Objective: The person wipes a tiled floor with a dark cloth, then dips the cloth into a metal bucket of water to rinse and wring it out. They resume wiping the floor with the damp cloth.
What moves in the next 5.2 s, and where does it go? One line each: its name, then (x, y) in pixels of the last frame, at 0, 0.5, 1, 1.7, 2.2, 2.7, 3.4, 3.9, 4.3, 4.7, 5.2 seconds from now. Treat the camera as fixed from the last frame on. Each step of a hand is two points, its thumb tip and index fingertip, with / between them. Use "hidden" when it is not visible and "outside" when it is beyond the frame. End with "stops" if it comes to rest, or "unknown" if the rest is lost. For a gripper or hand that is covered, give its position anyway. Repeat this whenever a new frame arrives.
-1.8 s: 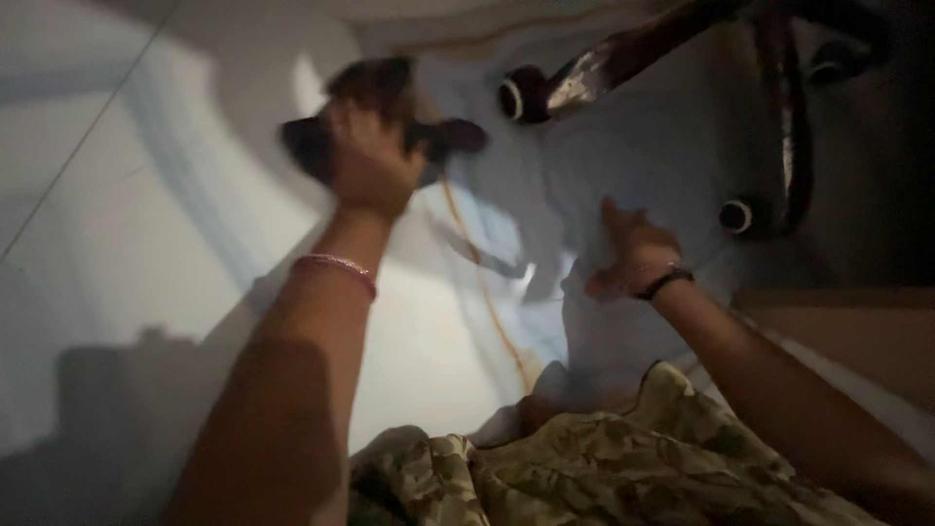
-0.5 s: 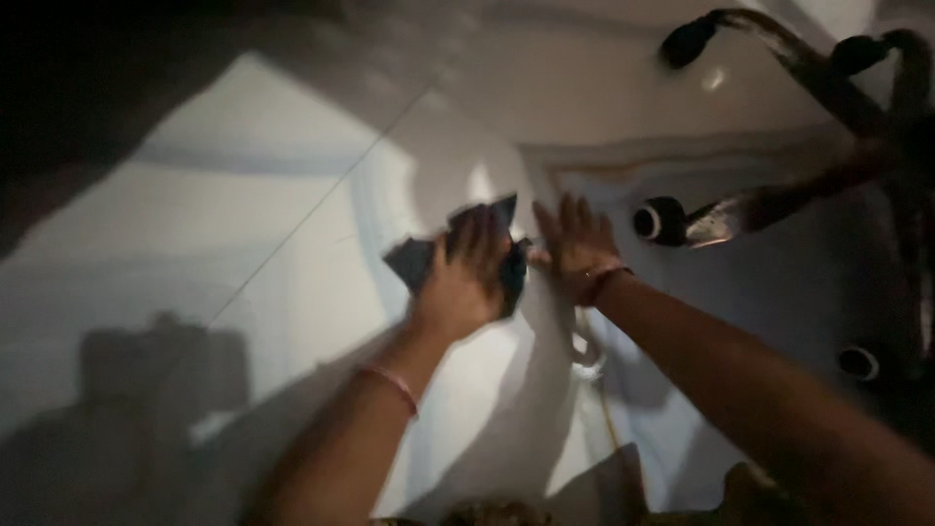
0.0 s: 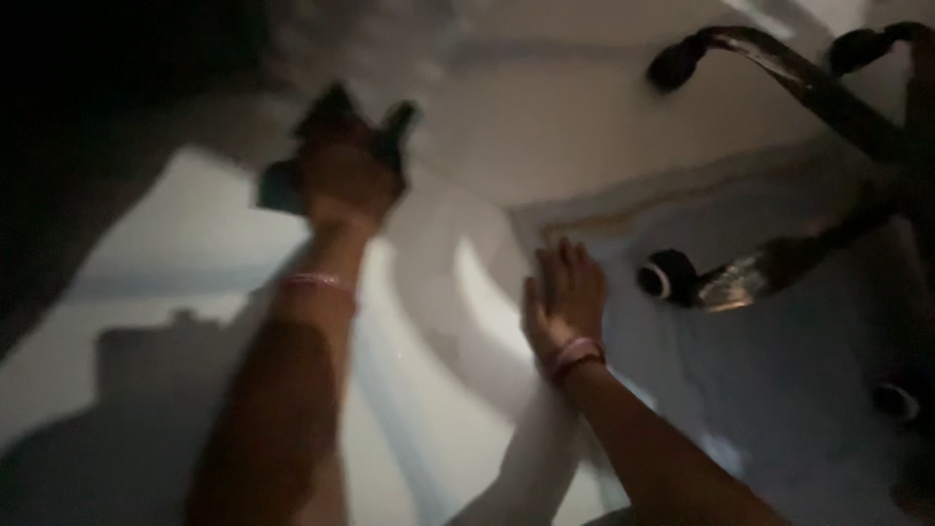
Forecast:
dark cloth: (339, 153) (384, 248) (454, 150) (360, 188) (214, 283) (362, 225) (372, 178) (299, 151) (409, 92) (201, 178) (294, 185)
left hand: (394, 148)/(352, 120) (411, 285)/(399, 247) (507, 150)/(468, 135) (400, 195)/(366, 164) (261, 274)/(217, 237) (410, 226)/(383, 183) (420, 179)/(392, 137) (301, 117)/(288, 110) (449, 136)/(444, 98) (235, 139)/(173, 114) (352, 188)/(311, 143)
right hand: (531, 282)/(547, 245) (552, 294)/(554, 259) (540, 275)/(557, 238) (561, 215)/(579, 180) (550, 194)/(565, 142) (435, 217)/(437, 161) (438, 215)/(425, 175) (415, 199)/(456, 131) (428, 196)/(453, 132) (431, 190)/(460, 134) (446, 182)/(466, 168)

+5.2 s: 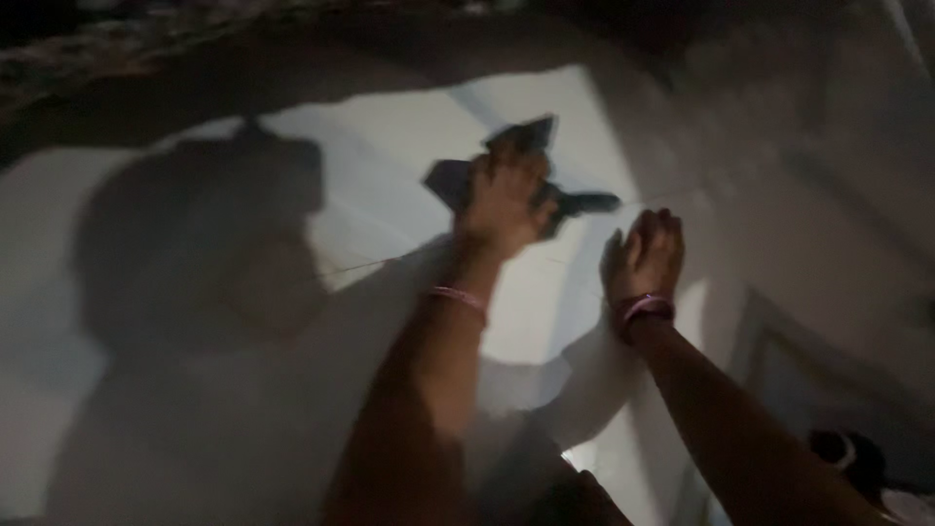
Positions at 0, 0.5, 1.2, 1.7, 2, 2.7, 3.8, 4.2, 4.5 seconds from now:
dark cloth: (508, 178) (435, 204) (359, 228) (450, 267) (442, 251) (424, 215) (299, 216) (346, 251) (219, 212)
left hand: (552, 204)/(541, 158) (490, 233)/(473, 181) (409, 243)/(394, 190) (492, 304)/(495, 256) (404, 210)/(395, 167) (435, 227)/(422, 218) (360, 218)/(355, 179) (397, 270)/(396, 235) (288, 201)/(252, 162)
right hand: (621, 239)/(635, 239) (624, 228)/(654, 213) (579, 291)/(631, 256) (553, 392)/(604, 310) (542, 410)/(592, 321) (525, 399)/(587, 318) (504, 432)/(507, 291) (489, 424)/(523, 288) (484, 428)/(510, 297)

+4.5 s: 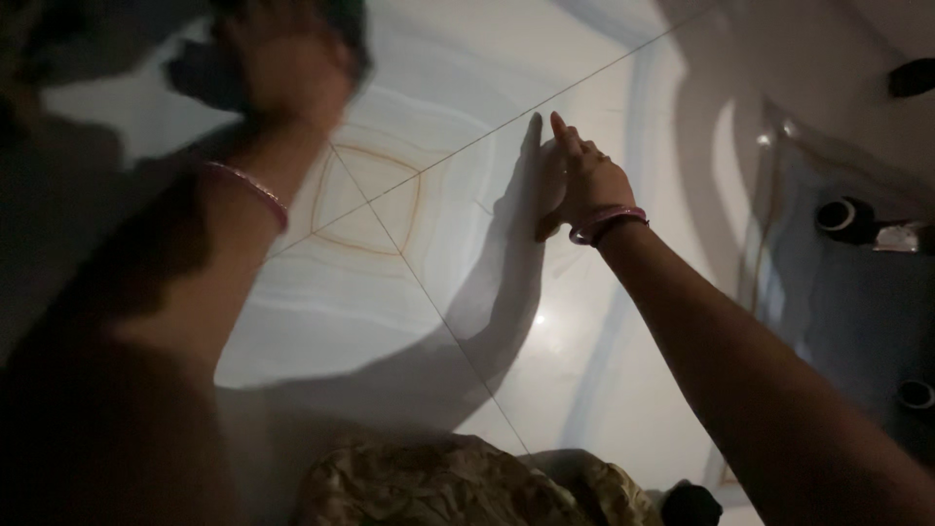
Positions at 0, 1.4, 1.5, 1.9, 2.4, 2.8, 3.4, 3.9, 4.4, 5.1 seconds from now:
dark cloth: (275, 51) (423, 101) (427, 107) (411, 84) (486, 141) (292, 32) (493, 116) (291, 91) (413, 122) (413, 133)
left hand: (335, 34)/outside (465, 119)/(465, 66) (470, 126)/(471, 70) (444, 87)/(448, 44) (521, 171)/(524, 119) (335, 29)/outside (530, 136)/(528, 81) (286, 75)/(250, 25) (450, 128)/(437, 91) (450, 140)/(424, 93)
right hand: (541, 241)/(557, 113) (552, 237)/(570, 103) (548, 237)/(568, 104) (542, 238)/(564, 109) (546, 233)/(559, 107) (538, 223)/(557, 102) (534, 229)/(548, 111) (533, 236)/(548, 98) (532, 234)/(535, 113) (527, 226)/(537, 94)

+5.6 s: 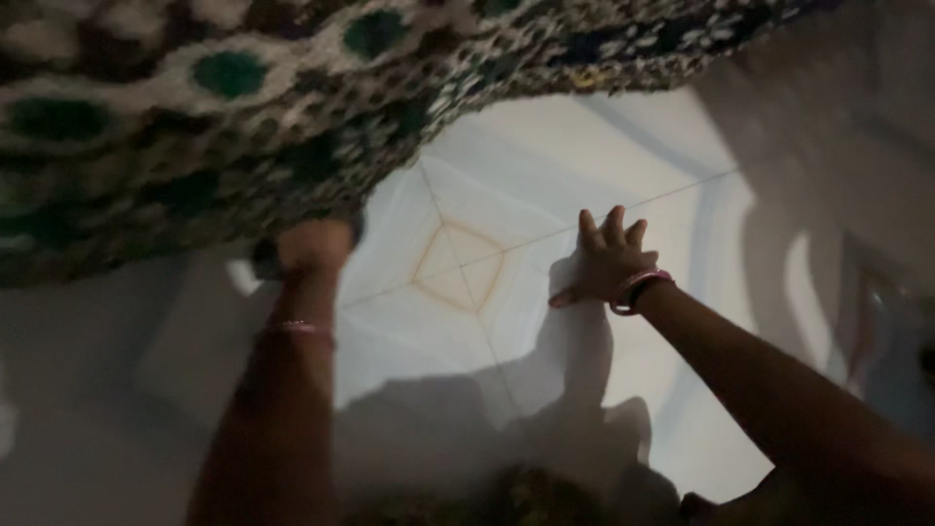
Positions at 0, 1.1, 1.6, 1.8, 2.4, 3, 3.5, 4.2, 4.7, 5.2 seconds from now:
dark cloth: (304, 245) hidden (429, 193) (431, 193) (420, 175) (373, 190) (392, 187) (449, 190) (400, 211) (342, 235)
left hand: (332, 197)/(322, 206) (361, 196)/(342, 167) (429, 173)/(406, 141) (413, 153)/(421, 129) (411, 120)/(399, 114) (439, 149)/(413, 128) (426, 123)/(409, 97) (491, 207)/(486, 171) (342, 191)/(316, 172) (383, 232)/(375, 194)
right hand: (557, 311)/(584, 216) (547, 322)/(574, 209) (546, 323)/(568, 210) (546, 323)/(576, 207) (548, 316)/(578, 202) (545, 314)/(577, 201) (544, 312)/(573, 201) (542, 312)/(560, 200) (531, 313)/(551, 203) (490, 288)/(495, 234)

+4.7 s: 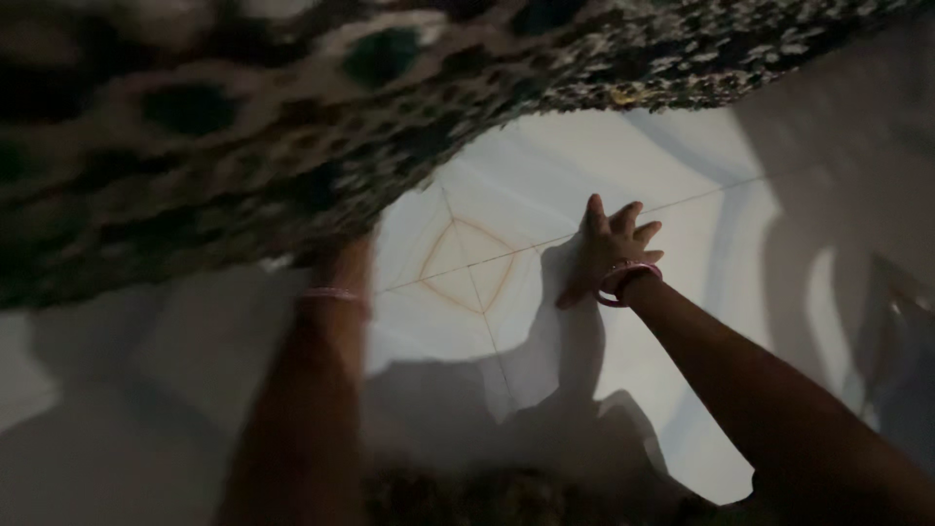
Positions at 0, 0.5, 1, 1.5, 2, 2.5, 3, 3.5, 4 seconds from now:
dark cloth: (437, 189) (376, 208) (385, 225) (250, 80) outside (256, 223) (135, 98) outside (423, 208)
left hand: (381, 164)/(357, 141) (417, 208)/(413, 169) (434, 232)/(416, 191) (300, 60)/(280, 19) outside (299, 193)/(247, 157) (180, 103)/(141, 45) outside (450, 185)/(437, 189)
right hand: (560, 310)/(595, 197) (520, 278)/(532, 223) (492, 294)/(499, 216) (498, 291)/(490, 179) (493, 270)/(497, 197) (482, 300)/(488, 208) (476, 304)/(474, 191) (457, 296)/(468, 211) (475, 271)/(481, 229)

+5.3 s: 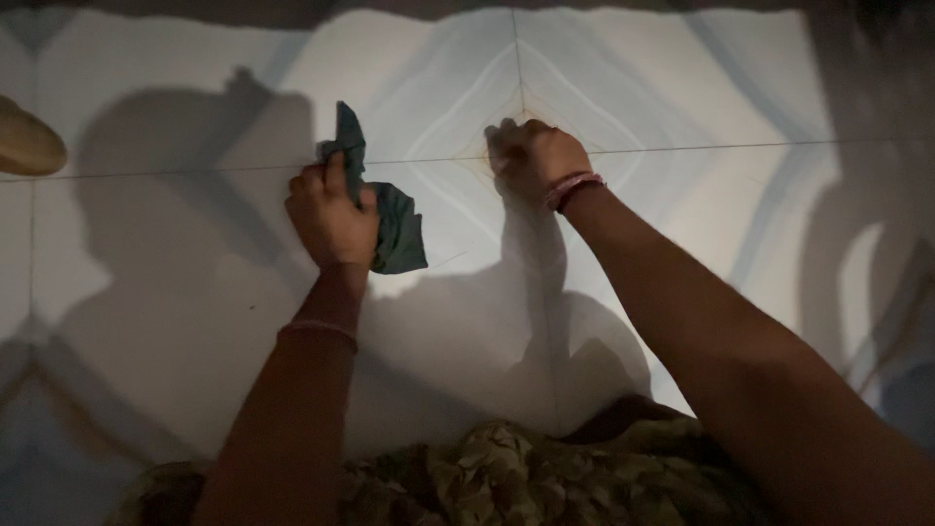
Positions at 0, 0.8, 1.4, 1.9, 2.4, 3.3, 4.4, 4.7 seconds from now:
dark cloth: (365, 202) (368, 203) (371, 199) (372, 204) (351, 151) (287, 197) (257, 186) (365, 147)
left hand: (363, 192)/(337, 156) (365, 191)/(338, 160) (365, 186)/(338, 158) (366, 188)/(338, 154) (345, 128)/(341, 120) (313, 180)/(292, 162) (278, 171)/(247, 148) (372, 130)/(361, 115)
right hand: (501, 149)/(499, 143) (460, 254)/(447, 252) (463, 257)/(467, 251) (509, 176)/(505, 174) (640, 209)/(636, 208) (670, 200)/(661, 195) (646, 210)/(639, 206) (639, 208)/(626, 206)

